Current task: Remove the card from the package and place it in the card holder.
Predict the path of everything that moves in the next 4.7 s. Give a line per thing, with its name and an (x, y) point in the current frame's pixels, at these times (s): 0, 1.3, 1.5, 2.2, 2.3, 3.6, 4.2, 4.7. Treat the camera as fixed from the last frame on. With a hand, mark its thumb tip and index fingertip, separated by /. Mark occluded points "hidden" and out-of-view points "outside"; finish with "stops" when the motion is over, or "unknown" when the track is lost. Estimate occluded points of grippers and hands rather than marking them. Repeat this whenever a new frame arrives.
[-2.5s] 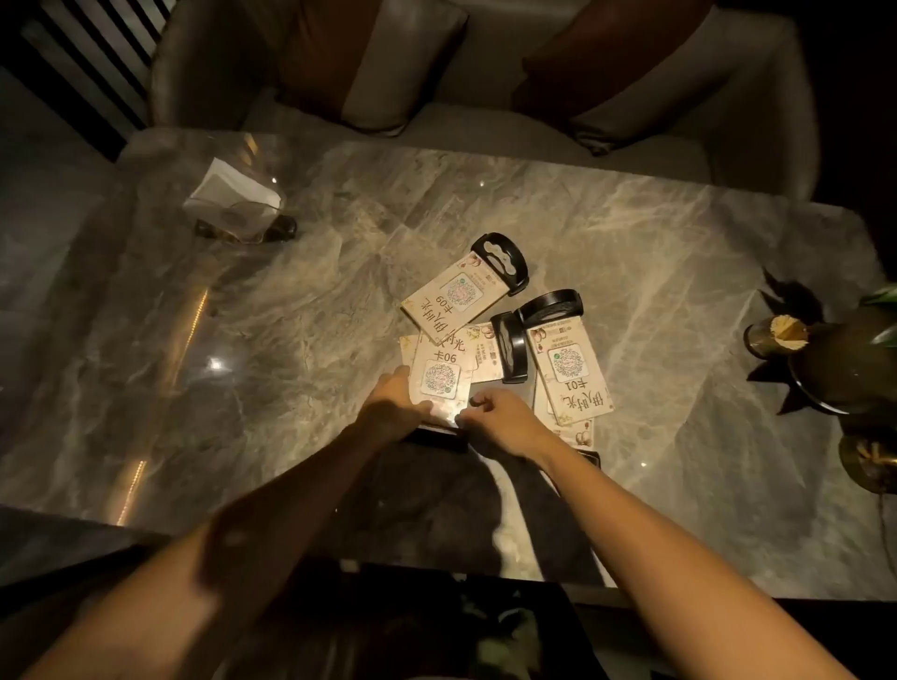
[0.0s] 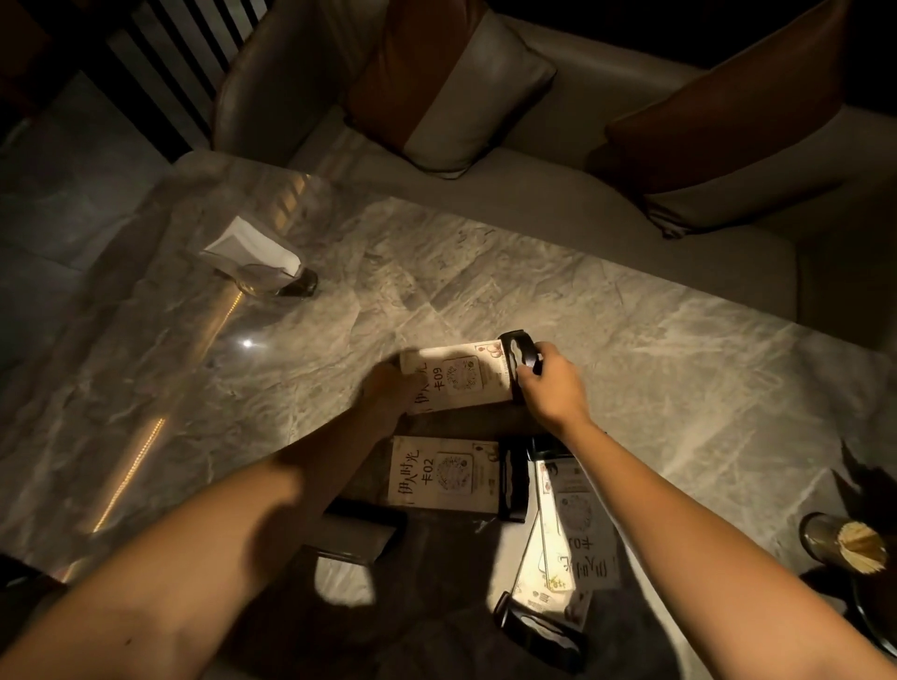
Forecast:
QR card stand with black base: (469, 373) (509, 352) (516, 348) stops
QR card stand with black base and dark buttons: (576, 516) (576, 500) (592, 510) (652, 468) (673, 440) (619, 404) stops
QR card stand with black base: (547, 600) (547, 600) (547, 600) (547, 600) (547, 600) (568, 574) (600, 584) (685, 551)
left hand: (423, 370)/(420, 358) (595, 378)/(595, 323) (620, 470)/(622, 417) (624, 451)/(628, 407) (651, 440)/(666, 387) (574, 567)/(548, 533) (577, 548)/(568, 538) (663, 516)/(656, 510)
right hand: (527, 366)/(531, 354) (616, 516)/(631, 515) (613, 563)/(631, 570) (731, 497)/(731, 488) (748, 445)/(745, 436) (612, 585)/(621, 578) (635, 600)/(643, 592) (713, 560)/(716, 551)

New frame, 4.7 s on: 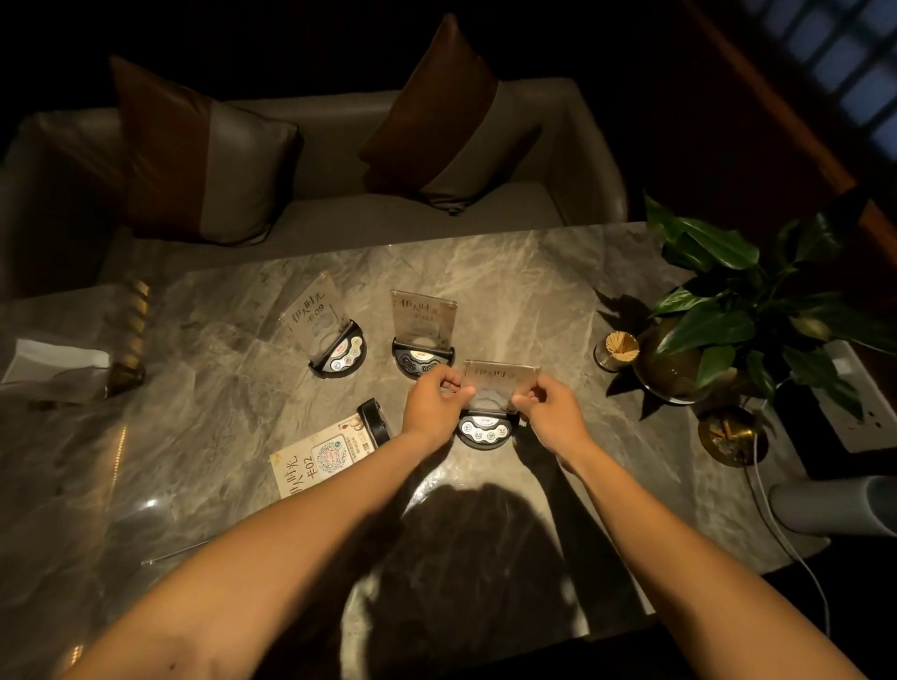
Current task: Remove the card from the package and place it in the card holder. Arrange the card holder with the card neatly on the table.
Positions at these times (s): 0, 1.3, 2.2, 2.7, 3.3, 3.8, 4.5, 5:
QR card stand with black base and dark buttons: (423, 334) (423, 334) (423, 334) (423, 334) (423, 334) (432, 338) (427, 346) (478, 312)
QR card stand with black base: (492, 402) (481, 411) (481, 411) (481, 411) (481, 411) (481, 411) (508, 372) (576, 303)
QR card stand with black base: (331, 453) (332, 462) (348, 429) (358, 424) (357, 431) (363, 436) stops
left hand: (472, 389)/(464, 387) (329, 468)/(312, 431) (301, 416)/(288, 409) (339, 408)/(338, 405) (382, 393)/(379, 386) (425, 342)/(428, 293) (426, 319)/(439, 309) (491, 266)/(506, 246)
right hand: (518, 400)/(516, 392) (342, 427)/(338, 418) (359, 420)/(361, 402) (374, 418)/(374, 418) (413, 438)/(411, 425) (492, 399)/(490, 355) (539, 337)/(522, 328) (607, 260)/(585, 247)

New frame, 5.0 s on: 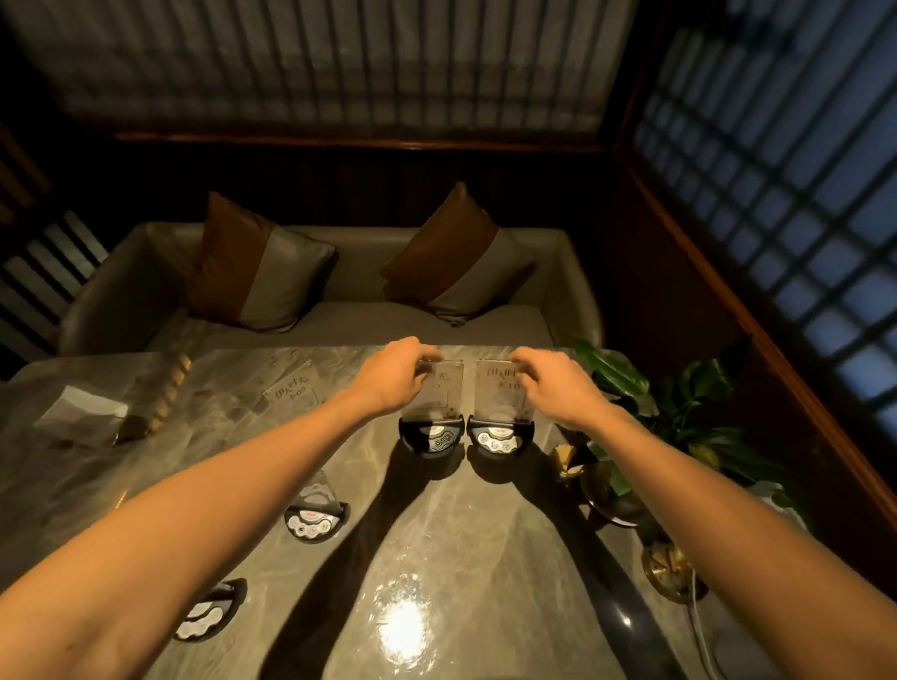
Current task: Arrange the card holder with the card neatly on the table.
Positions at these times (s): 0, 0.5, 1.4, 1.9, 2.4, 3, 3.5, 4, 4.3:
QR card stand with black base and dark buttons: (433, 408) (500, 344) (561, 344) (564, 344) (567, 347) (568, 348) (566, 344) (575, 339) (575, 339)
QR card stand with black base: (500, 408) (572, 322) (614, 339) (616, 342) (616, 345) (615, 347) (614, 348) (623, 345) (623, 345)
left hand: (425, 369)/(441, 355) (514, 298)/(525, 285) (575, 305)/(583, 301) (584, 308)/(590, 300) (582, 311)/(591, 301) (578, 312)/(588, 302) (569, 309)/(566, 294) (458, 310)/(451, 296) (337, 358)/(326, 327)
right hand: (520, 375)/(506, 363) (603, 284)/(591, 276) (643, 308)/(634, 307) (645, 309)/(634, 306) (645, 311)/(634, 309) (645, 314)/(632, 310) (645, 320)/(637, 308) (555, 287)/(554, 266) (425, 328)/(423, 293)

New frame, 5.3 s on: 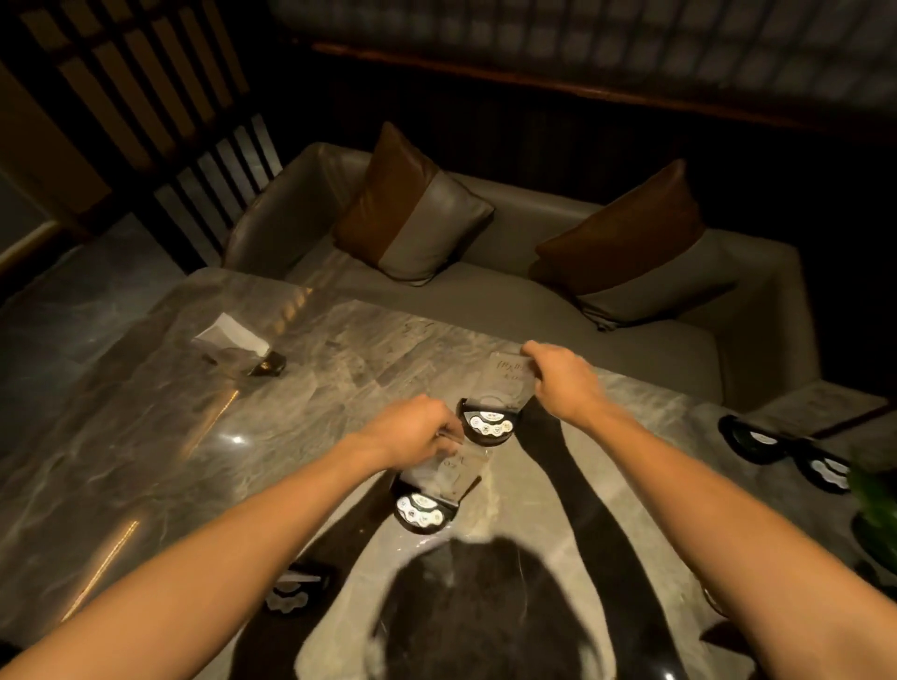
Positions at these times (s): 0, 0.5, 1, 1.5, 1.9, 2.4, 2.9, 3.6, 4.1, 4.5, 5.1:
QR card stand with black base: (292, 589) (292, 589) (292, 589) (292, 589) (292, 589) (292, 589) (293, 564) (434, 446) (524, 376) (527, 372) (524, 368)
QR card stand with black base: (496, 398) (688, 395) (705, 408) stops
QR card stand with black base: (436, 487) (594, 392) (639, 390) (645, 388) stops
left hand: (461, 442)/(466, 437) (616, 359)/(614, 357) (664, 356)/(665, 349) (658, 353)/(655, 340) (545, 377)/(538, 359) (303, 493)/(297, 461) (215, 566)/(219, 548) (410, 419)/(405, 421) (516, 349)/(512, 349) (528, 350)/(519, 338) (809, 346)/(791, 311)
right hand: (550, 374)/(534, 363) (756, 381)/(743, 370) (771, 391)/(752, 379) (769, 392)/(753, 374) (698, 371)/(694, 343) (388, 511)/(400, 441) (278, 589)/(267, 570) (466, 420)/(458, 419) (566, 357)/(559, 356) (578, 359)/(568, 341) (876, 331)/(864, 310)

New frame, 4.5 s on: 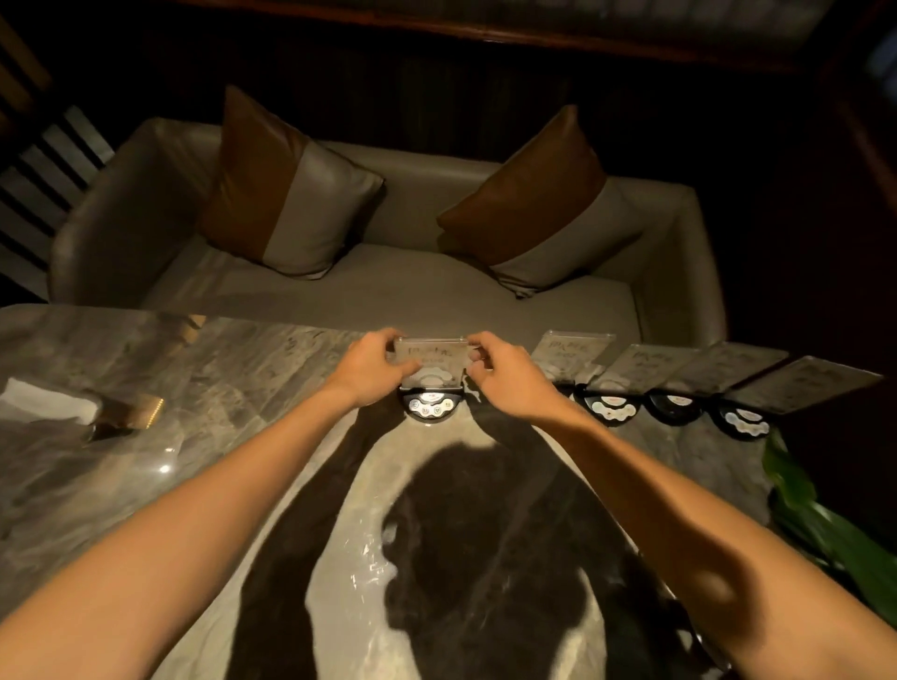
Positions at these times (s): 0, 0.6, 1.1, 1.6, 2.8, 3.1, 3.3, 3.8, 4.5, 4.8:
QR card stand with black base and dark buttons: (698, 383) (698, 383) (694, 382) (690, 384) (707, 385) (710, 384) (712, 384) (722, 384) stops
QR card stand with black base: (778, 397) (778, 397) (765, 397) (759, 397) (766, 394) (767, 395) (768, 394) (770, 396) (791, 390) (791, 390)
left hand: (419, 362)/(410, 346) (712, 322)/(691, 281) (768, 368)/(765, 333) (749, 357)/(751, 355) (749, 359)/(758, 353) (748, 357)/(755, 348) (747, 357)/(756, 346) (754, 358)/(759, 349) (656, 360)/(659, 339) (650, 347)/(654, 346)
right hand: (476, 363)/(464, 342) (776, 295)/(763, 270) (852, 383)/(833, 349) (844, 386)/(829, 371) (847, 374)/(829, 369) (846, 373)/(828, 367) (847, 373)/(830, 367) (841, 378)/(827, 366) (720, 348)/(702, 326) (694, 347)/(677, 352)

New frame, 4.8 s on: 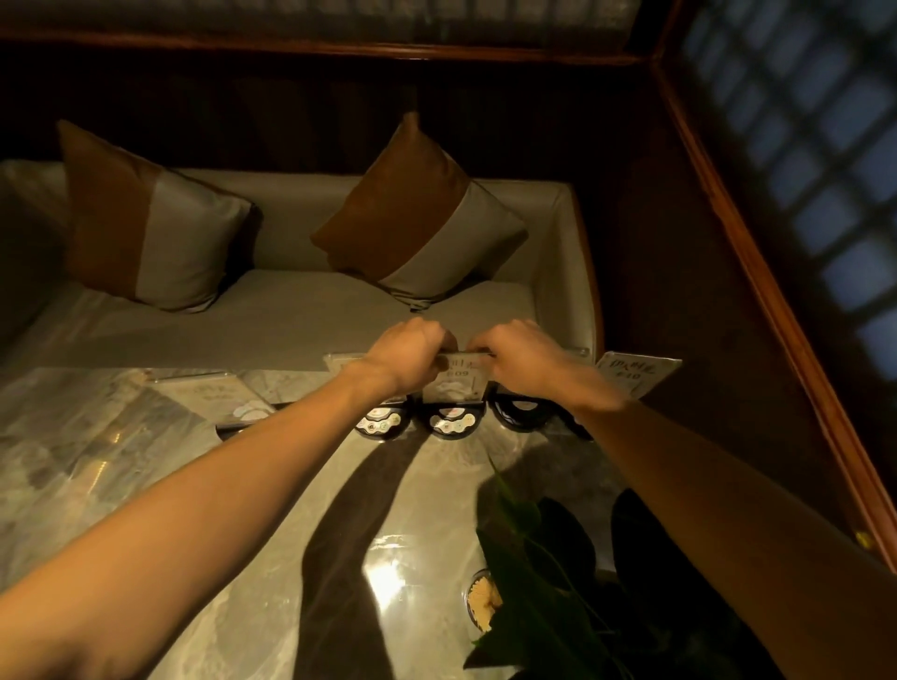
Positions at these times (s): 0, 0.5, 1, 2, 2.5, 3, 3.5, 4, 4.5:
QR card stand with black base: (221, 402) (221, 402) (221, 402) (221, 402) (221, 402) (221, 402) (226, 415) (265, 381) (291, 376)
QR card stand with black base: (454, 394) (457, 385) (454, 382) (433, 388) stops
QR card stand with black base: (374, 402) (374, 402) (374, 402) (359, 381) (361, 378) (338, 384) stops
left hand: (440, 362)/(450, 359) (444, 351)/(454, 350) (437, 365)/(447, 331) (350, 352)/(360, 343) (350, 357)/(358, 342) (258, 392)/(269, 339) (171, 394)/(182, 386) (228, 356)/(223, 361) (253, 350)/(255, 350)
right hand: (480, 358)/(470, 364) (489, 353)/(475, 358) (484, 356)/(474, 347) (388, 345)/(391, 353) (390, 345)/(387, 345) (306, 348)/(317, 299) (232, 386)/(230, 382) (278, 348)/(285, 352) (303, 340)/(307, 342)

